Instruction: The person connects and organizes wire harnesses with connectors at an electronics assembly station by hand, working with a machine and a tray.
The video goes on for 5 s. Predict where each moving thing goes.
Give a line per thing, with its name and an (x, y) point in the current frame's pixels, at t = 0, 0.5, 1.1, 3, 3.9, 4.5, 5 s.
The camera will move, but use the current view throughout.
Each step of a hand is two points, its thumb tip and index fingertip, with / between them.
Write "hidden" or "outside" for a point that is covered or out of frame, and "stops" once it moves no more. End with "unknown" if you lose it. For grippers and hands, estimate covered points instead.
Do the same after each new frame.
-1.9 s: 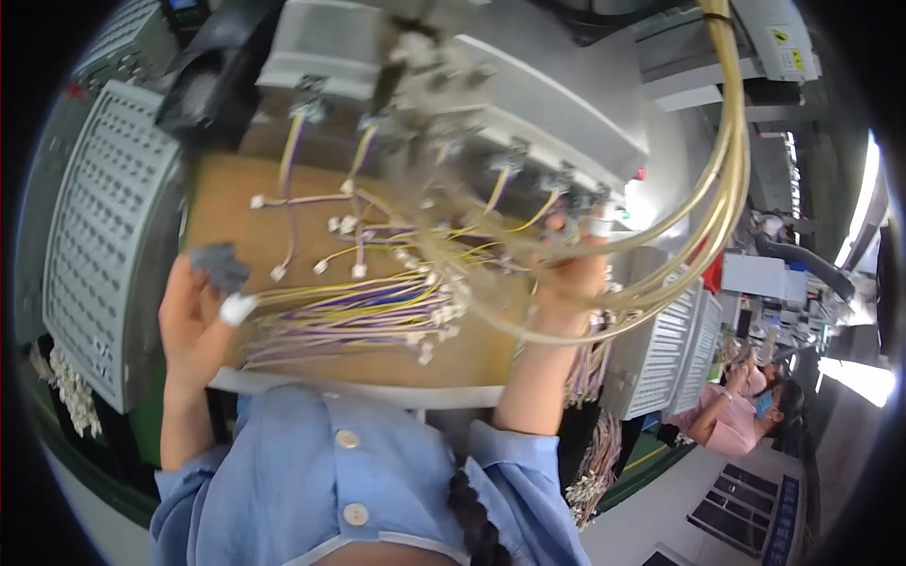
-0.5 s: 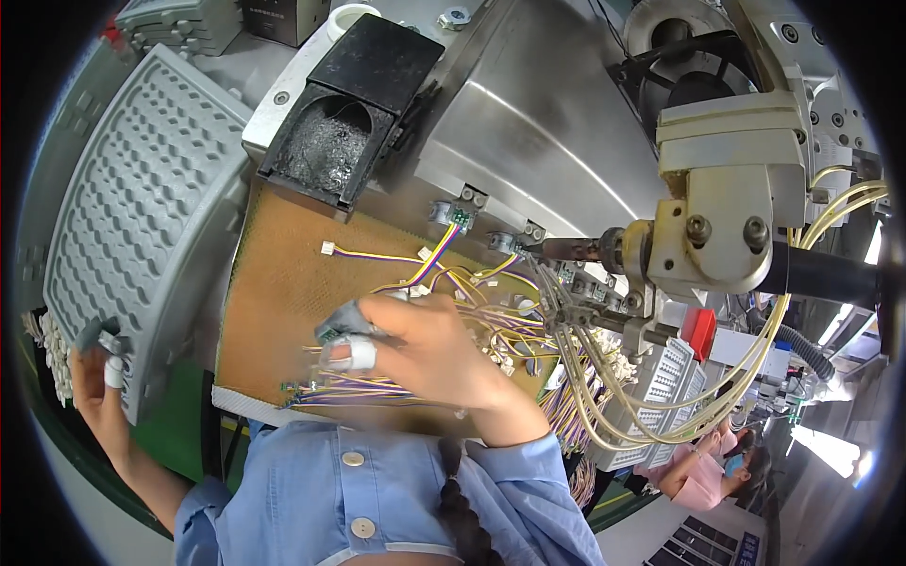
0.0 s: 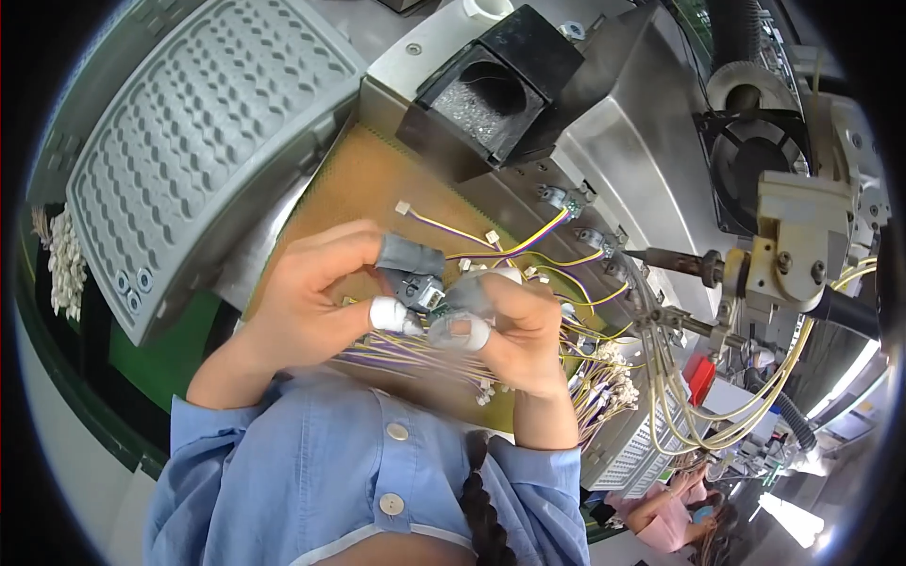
small round metal motor: (418, 291) (437, 331) (527, 306) (544, 245) (557, 201) stops
wire harness with small circuit board: (464, 340) (461, 373) (506, 335) (491, 282) (514, 268) stops
small round metal motor: hidden hidden hidden hidden hidden (116, 266) (105, 283)
wire harness with small circuit board: hidden hidden (417, 321) (469, 335) (509, 331) (472, 337) (450, 337)
left hand: (398, 310)/(417, 268) (400, 319)/(422, 298) (338, 298)/(351, 279) (405, 285)/(429, 268) (385, 314)/(401, 301) (102, 273)/(94, 246) (104, 294)/(90, 269)
right hand: (439, 327)/(449, 311) (448, 339)/(446, 329) (489, 334)/(508, 303) (523, 255)/(508, 233) (453, 340)/(470, 296) (505, 319)/(499, 302) (500, 319)/(493, 296)

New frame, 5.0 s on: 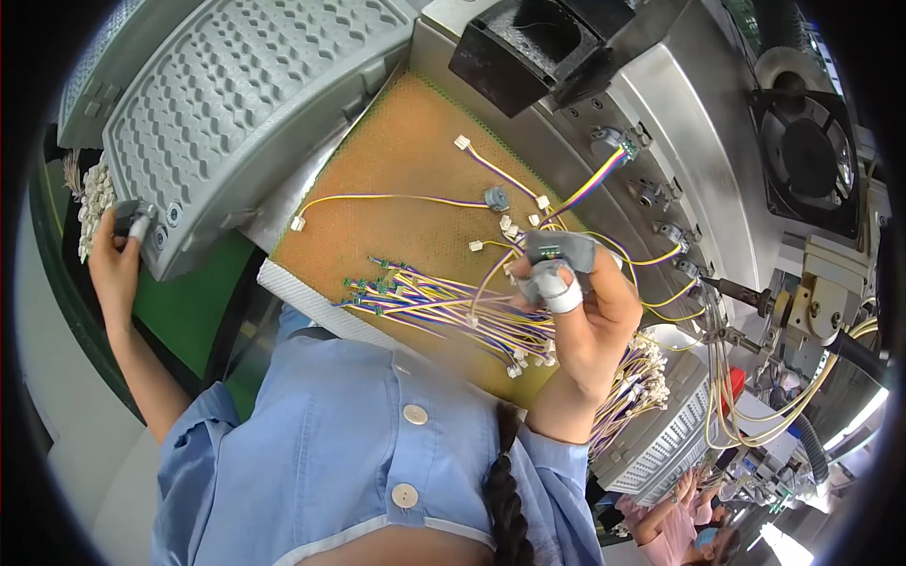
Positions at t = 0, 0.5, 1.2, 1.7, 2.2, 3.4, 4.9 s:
small round metal motor: (133, 222) (513, 254) (518, 293) (547, 280) (633, 210) (644, 192) (644, 192)
wire harness with small circuit board: (488, 279) (525, 302) (529, 332) (540, 331) (598, 253) (603, 225) (603, 225)
small round metal motor: hidden hidden hidden hidden hidden (131, 230) (549, 301)
wire harness with small circuit board: hidden hidden hidden hidden (498, 301) (574, 260) (553, 336)
left hand: (131, 233)/(119, 208) (477, 246)/(512, 210) (476, 280)/(512, 261) (496, 292)/(524, 248) (408, 282)/(435, 270) (122, 240)/(125, 217) (509, 296)/(553, 271)
right hand: (544, 266)/(539, 243) (514, 290)/(506, 273) (522, 315)/(527, 318) (551, 302)/(531, 284) (643, 226)/(592, 201) (577, 298)/(580, 272) (542, 327)/(550, 324)

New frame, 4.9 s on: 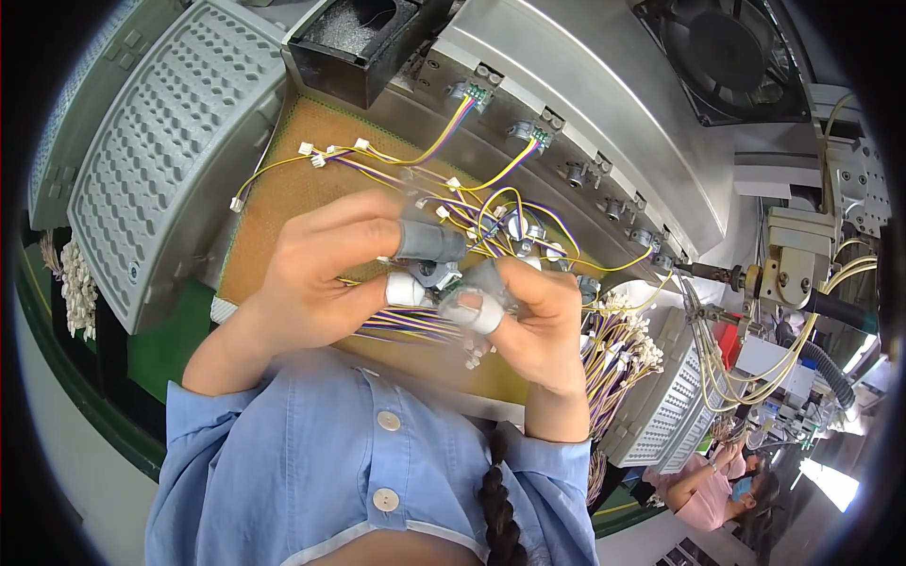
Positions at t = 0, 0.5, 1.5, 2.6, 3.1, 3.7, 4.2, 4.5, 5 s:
small round metal motor: (440, 275) (476, 264) (578, 173) (578, 173) (578, 173) (578, 173) (578, 173) (578, 173) hidden
wire harness with small circuit board: (462, 313) (484, 310) (519, 220) stops
small round metal motor: (134, 270) (134, 270) (134, 270) (108, 279) (381, 250) (469, 286) (481, 276) (537, 279) (613, 233)
wire harness with small circuit board: hidden hidden (437, 290) (523, 308) (463, 313) (483, 324) (492, 312) (518, 314) (552, 268)
wire harness with small circuit board: hidden hidden hidden hidden hidden hidden hidden (401, 295) (419, 308)
left hand: (402, 280)/(437, 242) (437, 267)/(466, 240) (393, 290)/(406, 267) (100, 294)/(96, 263) (347, 277)/(355, 219) (421, 289)/(452, 258) (450, 270)/(479, 243) (318, 272)/(334, 248) (337, 293)/(348, 275)
right hand: (452, 306)/(464, 302) (482, 279)/(454, 252) (535, 245)/(549, 202) (516, 304)/(525, 284) (451, 280)/(458, 275) (480, 312)/(481, 311) (497, 285)/(479, 272) (555, 279)/(519, 265) (636, 233)/(592, 208)

